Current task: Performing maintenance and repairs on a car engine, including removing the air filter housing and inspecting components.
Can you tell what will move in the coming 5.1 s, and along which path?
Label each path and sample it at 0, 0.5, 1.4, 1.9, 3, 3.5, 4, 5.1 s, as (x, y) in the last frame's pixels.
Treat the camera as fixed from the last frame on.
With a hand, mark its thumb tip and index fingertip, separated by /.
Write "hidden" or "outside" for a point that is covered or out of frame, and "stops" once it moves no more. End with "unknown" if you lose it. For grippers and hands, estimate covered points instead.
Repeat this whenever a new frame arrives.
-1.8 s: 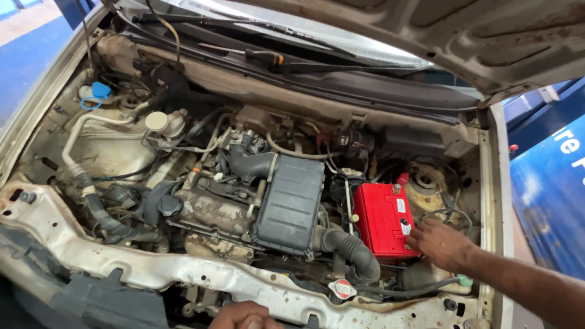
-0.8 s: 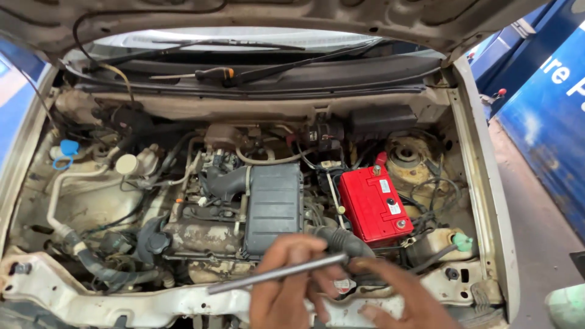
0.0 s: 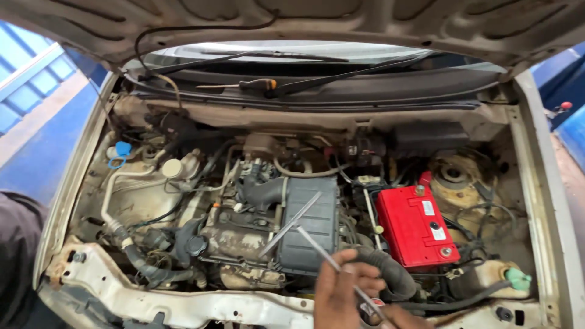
metal T-handle socket wrench: (334, 263) (303, 255) (370, 247) (375, 234) (396, 241) (384, 245) (395, 261) (428, 261)
black air filter housing with attached hoses: (309, 222) (309, 222) (293, 213) (295, 207) (306, 219) (301, 220) (307, 232) (313, 233)
left hand: (347, 266)/(351, 253) (300, 275)/(298, 247) (298, 259)/(264, 223) (320, 232)/(263, 205) (252, 168)/(253, 178) (248, 174)/(249, 179) (246, 183)/(248, 183) (236, 172)/(242, 178)
right hand: (381, 323)/(376, 314) (334, 318)/(336, 312) (355, 276)/(379, 256) (367, 268)/(386, 255) (392, 287)/(414, 269) (384, 285)/(406, 274) (405, 304)/(422, 290) (437, 287)/(446, 283)

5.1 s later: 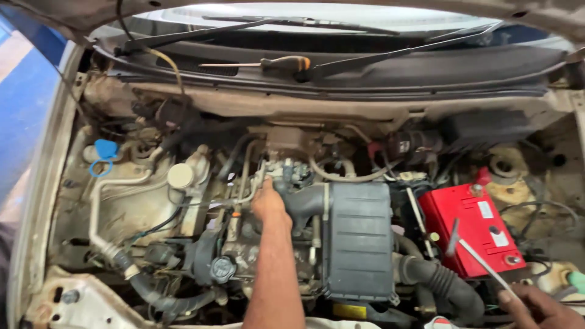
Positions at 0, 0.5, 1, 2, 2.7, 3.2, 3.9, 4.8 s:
metal T-handle socket wrench: (486, 267) (330, 250) (549, 252) (535, 195) hidden hidden hidden hidden
black and orange screwdriver: (261, 64) (261, 64) (261, 64) (261, 64) (255, 58) (272, 96) (249, 138) (253, 134)
black air filter housing with attached hoses: (359, 239) (359, 223) (339, 235) (339, 240) (352, 224) (346, 224) (344, 227) (341, 225)
left hand: (269, 175)/(274, 180) (270, 173)/(271, 179) (261, 171)/(265, 185) (259, 175)/(260, 189) (272, 166)/(262, 182) (267, 164)/(258, 175) (267, 164)/(254, 172) (266, 164)/(253, 172)
right hand: (501, 296)/(508, 290) (363, 271)/(360, 252) (557, 291)/(562, 280) (538, 218)/(555, 205) (278, 68)/(279, 43) (301, 76)/(312, 54) (262, 133)/(265, 104) (259, 118)/(284, 101)

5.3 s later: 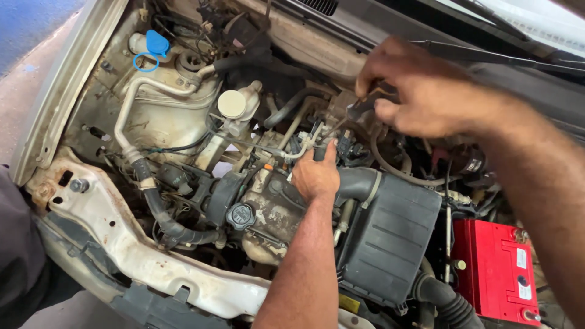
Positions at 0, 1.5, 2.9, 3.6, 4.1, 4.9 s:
black and orange screwdriver: (356, 110) (366, 106) outside outside outside outside
black air filter housing with attached hoses: (391, 238) (392, 239) (393, 244) (409, 250) (412, 244) (410, 245)
left hand: (334, 141)/(312, 141) (338, 140)/(315, 142) (335, 142)/(317, 154) (344, 144)/(339, 159) (343, 154)/(339, 165) (346, 152)/(344, 164)
right hand: (372, 109)/(371, 87) (365, 100)/(379, 71) outside outside outside outside

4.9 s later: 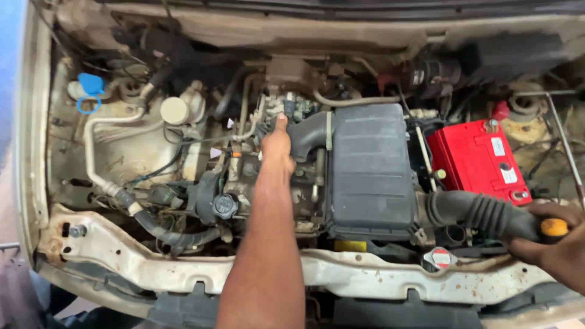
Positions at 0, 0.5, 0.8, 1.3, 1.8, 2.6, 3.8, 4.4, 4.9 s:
black and orange screwdriver: (552, 228) (561, 225) (584, 232) (558, 267) (535, 276) outside outside outside outside
black air filter housing with attached hoses: (370, 170) (394, 185) (415, 175) (408, 194) (403, 189) (407, 198) (447, 266) outside (367, 267)
left hand: (282, 111)/(289, 122) (286, 125)/(286, 144) (309, 124)/(309, 132) (326, 131)/(309, 126) (367, 109)/(370, 102) (370, 201)/(346, 203) outside/(430, 258) outside (330, 324)/(342, 295)
right hand: (509, 242)/(522, 217) (520, 243)/(536, 226) (514, 246)/(527, 231) (521, 281)/(539, 247) (501, 276)/(521, 251) (536, 297)/(557, 270) outside unknown

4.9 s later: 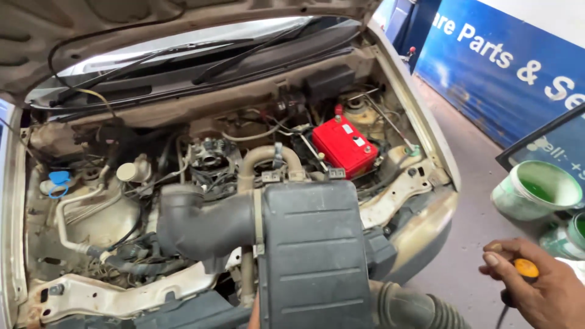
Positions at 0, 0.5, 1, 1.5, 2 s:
black and orange screwdriver: (510, 294) outside outside outside outside
black air filter housing with attached hoses: (315, 260) (407, 299) outside outside outside
left hand: (300, 320)/(306, 294) outside/(348, 309) outside/(329, 319) outside/(337, 328) outside/(345, 316)
right hand: (488, 260)/(488, 254) outside outside outside outside

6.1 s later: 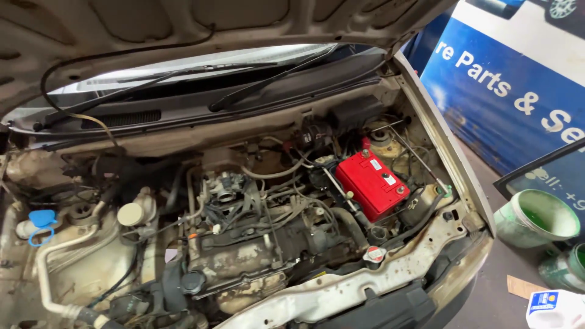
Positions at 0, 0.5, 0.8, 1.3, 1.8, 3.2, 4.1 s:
black and orange screwdriver: hidden (402, 315) (435, 286) (406, 282) (271, 251) (230, 291) (230, 293)
left hand: (370, 326)/(369, 305) (322, 252)/(326, 248) (341, 250)/(345, 251) (322, 276)/(352, 271) (274, 254)/(270, 257) (238, 293)/(226, 299) (238, 296)/(227, 302)

